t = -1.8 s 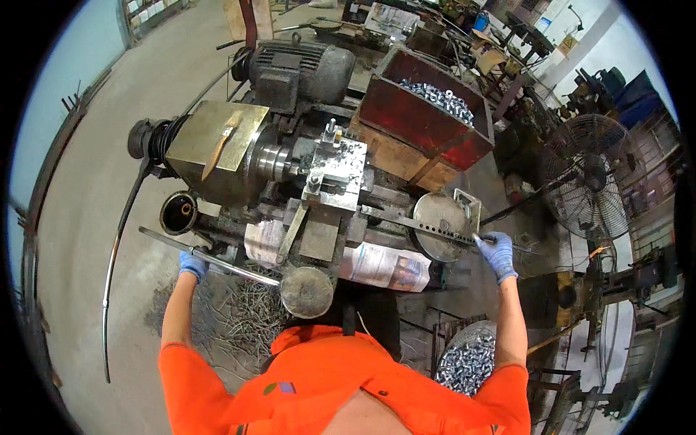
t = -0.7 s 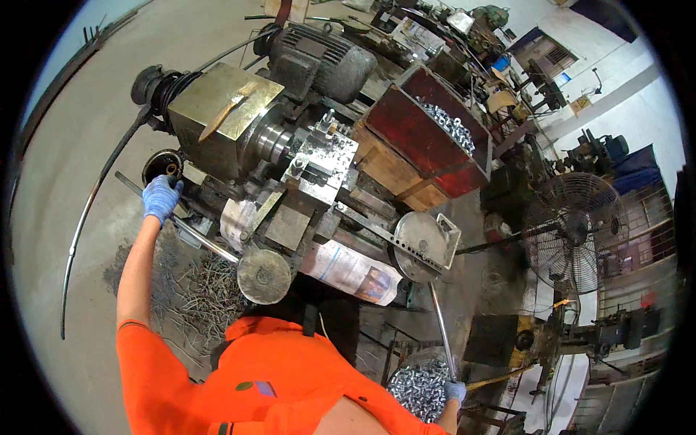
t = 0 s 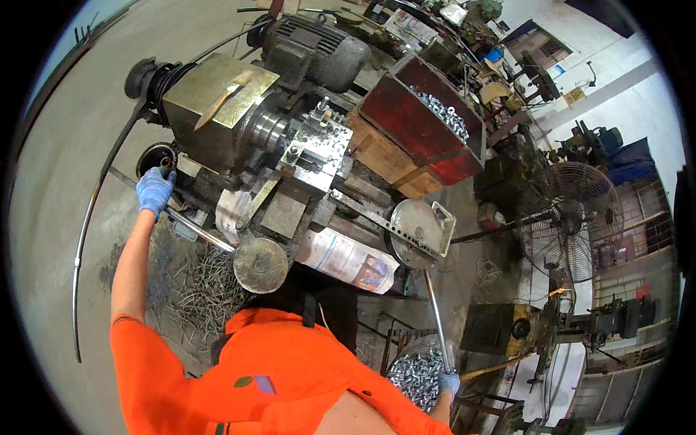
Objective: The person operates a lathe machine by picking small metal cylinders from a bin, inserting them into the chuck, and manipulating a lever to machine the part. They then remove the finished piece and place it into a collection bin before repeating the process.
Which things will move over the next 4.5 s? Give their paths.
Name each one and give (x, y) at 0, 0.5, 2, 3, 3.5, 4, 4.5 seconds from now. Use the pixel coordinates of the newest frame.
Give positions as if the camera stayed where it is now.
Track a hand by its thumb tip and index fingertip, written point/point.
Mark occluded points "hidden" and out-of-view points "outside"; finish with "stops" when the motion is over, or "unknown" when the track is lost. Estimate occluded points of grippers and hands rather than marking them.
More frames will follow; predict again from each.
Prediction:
straight steel carriage feed lever: (437, 323) (435, 323) (431, 325) (429, 326) (428, 327) (429, 326) (466, 270)
right hand: (442, 370)/(447, 376) (439, 375)/(446, 378) (433, 377)/(443, 381) (428, 382)/(436, 387) (427, 381)/(435, 388) (423, 343)/(438, 344) (458, 266)/(474, 268)

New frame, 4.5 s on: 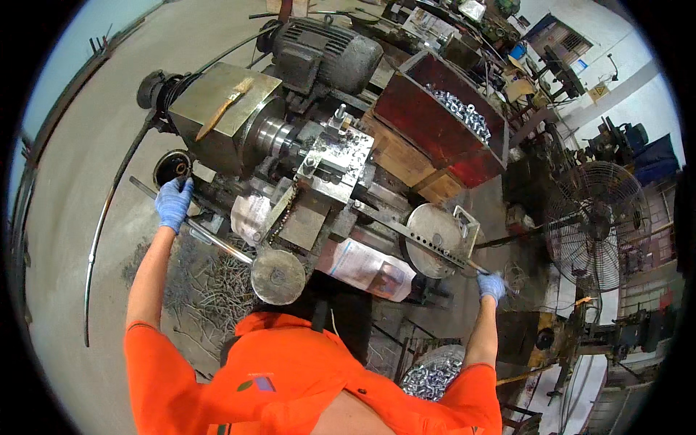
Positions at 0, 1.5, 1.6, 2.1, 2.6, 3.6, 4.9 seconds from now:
wooden-handled brush: (223, 110) (223, 110) (223, 110) (223, 110) (223, 110) (223, 110) (291, 153)
long curved chuck lever: (101, 223) (101, 223) (101, 223) (101, 223) (109, 219) (117, 244) (117, 244)
left hand: (190, 180)/(185, 181) (211, 222)/(204, 223) (215, 226)/(208, 227) (193, 241)/(186, 241) (106, 227)/(105, 239) (195, 130)/(177, 105) (285, 165)/(282, 159)
right hand: (481, 274)/(497, 276) (366, 308)/(375, 299) (362, 309)/(371, 300) (361, 236)/(372, 219) (264, 165)/(288, 149) (440, 143)/(457, 129) (424, 290)/(430, 282)

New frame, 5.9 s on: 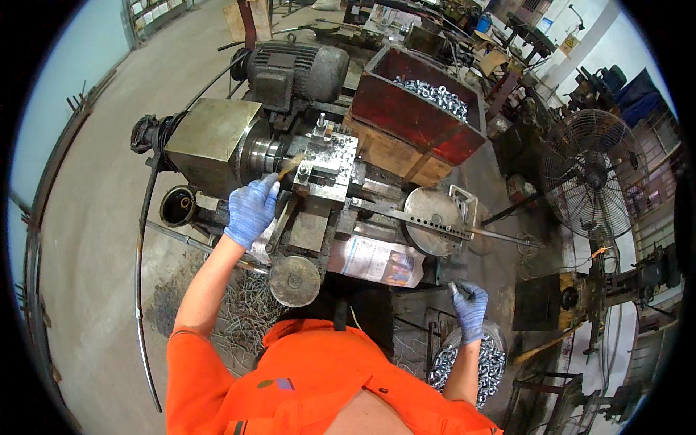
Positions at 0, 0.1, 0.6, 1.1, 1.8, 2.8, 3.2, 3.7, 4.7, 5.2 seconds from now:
wooden-handled brush: (287, 169) (276, 183) (218, 131) (216, 133) stops
long curved chuck lever: (139, 274) (139, 274) (139, 274) (139, 274) (139, 274) (139, 274) (139, 274) (141, 271) (105, 242) (115, 265)
small metal cylinder: hidden hidden hidden hidden hidden hidden (307, 205) hidden hidden (291, 163)
left hand: (275, 185)/(273, 176) (270, 190)/(268, 181) (204, 155)/(200, 141) (165, 167)/(162, 164) (174, 185)/(171, 173) (340, 228)/(335, 235) (267, 202)/(268, 211) (145, 278)/(140, 283) (112, 247)/(108, 243) (213, 252)/(211, 249)
right hand: (452, 287)/(456, 283) (449, 287)/(455, 283) (460, 301)/(464, 303) (472, 349)/(477, 357) (476, 324)/(479, 323) (333, 267)/(334, 243) (306, 239)/(306, 215) (277, 182)/(297, 165) (275, 170)/(295, 159) (455, 222)/(462, 220)

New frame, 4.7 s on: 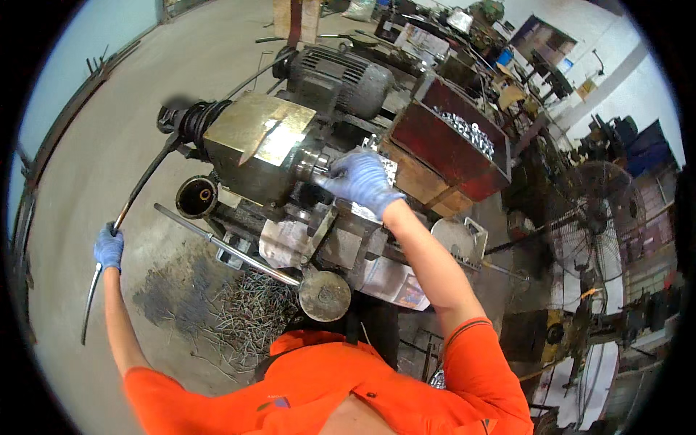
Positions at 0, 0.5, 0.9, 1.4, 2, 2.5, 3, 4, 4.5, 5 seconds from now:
straight steel carriage feed lever: (506, 272) (506, 272) (507, 272) (496, 319) (476, 332) (475, 332) (473, 335) (473, 336) (468, 337) (466, 337)
long curved chuck lever: (115, 228) (126, 253) stops
lathe carriage with shiny tool block: (376, 179) (376, 179) (361, 185) (361, 183) (354, 182) (354, 181) (354, 181) (355, 182) (351, 178) (350, 178)
left hand: (116, 230)/(112, 225) (222, 250)/(219, 247) (188, 240)/(184, 234) (221, 214)/(215, 212) (218, 208)/(210, 208) (218, 208)/(210, 207) (217, 208)/(209, 207) (217, 207)/(209, 206) (210, 204)/(205, 203) (212, 204)/(205, 202)
right hand: (320, 183)/(338, 174) (473, 254)/(478, 252) (499, 280)/(511, 269) (484, 318)/(496, 318) (480, 375)/(488, 379) (479, 376)/(487, 381) (477, 380)/(485, 382) (475, 380)/(481, 384) (472, 381)/(479, 386) (468, 383)/(475, 389)

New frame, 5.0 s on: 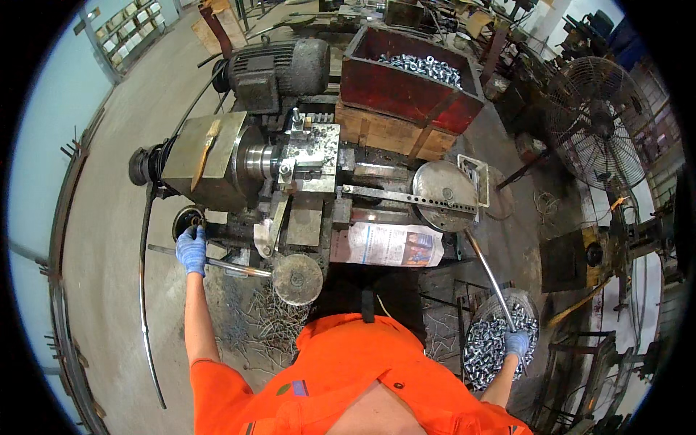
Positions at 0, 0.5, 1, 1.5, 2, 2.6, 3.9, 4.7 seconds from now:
straight steel carriage feed lever: (493, 283) (491, 283) (490, 285) (489, 282) (515, 248) (515, 203) stops
long curved chuck lever: (141, 290) (141, 290) (141, 290) (141, 290) (141, 290) (141, 290) (143, 294) (164, 294)
left hand: (200, 227)/(195, 227) (199, 227)/(195, 228) (198, 228)/(195, 229) (199, 228)/(195, 229) (196, 232)/(194, 231) (215, 266)/(212, 268) (140, 297)/(142, 304) (173, 297)/(166, 304)
right hand: (507, 332)/(517, 336) (505, 333)/(516, 337) (504, 335)/(514, 340) (499, 328)/(509, 330) (514, 248)/(524, 242) (491, 241)/(504, 235) (294, 145)/(304, 139) (265, 183)/(281, 165)

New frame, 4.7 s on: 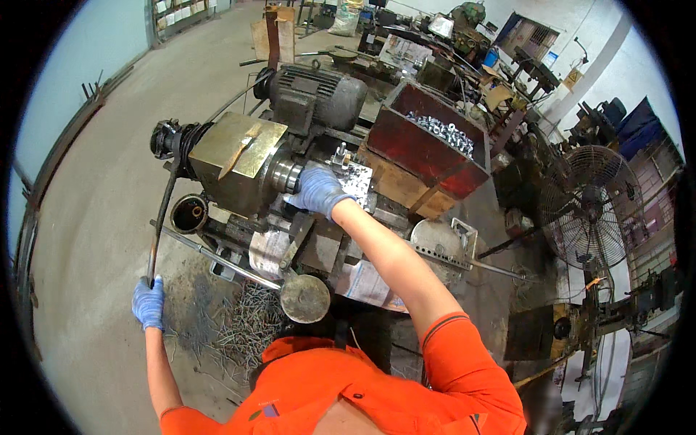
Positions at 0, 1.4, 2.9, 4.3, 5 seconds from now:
wooden-handled brush: (239, 151) (219, 146) (292, 202) (238, 150) (238, 150)
left hand: (156, 278)/(146, 282) (214, 156)/(211, 146) (284, 203)/(281, 197) (244, 237)/(239, 241) (219, 224)/(213, 226)
right hand: (286, 199)/(303, 187) (406, 287)/(410, 278) (412, 302)/(418, 293) (445, 366)/(455, 372) (395, 265)/(402, 244)

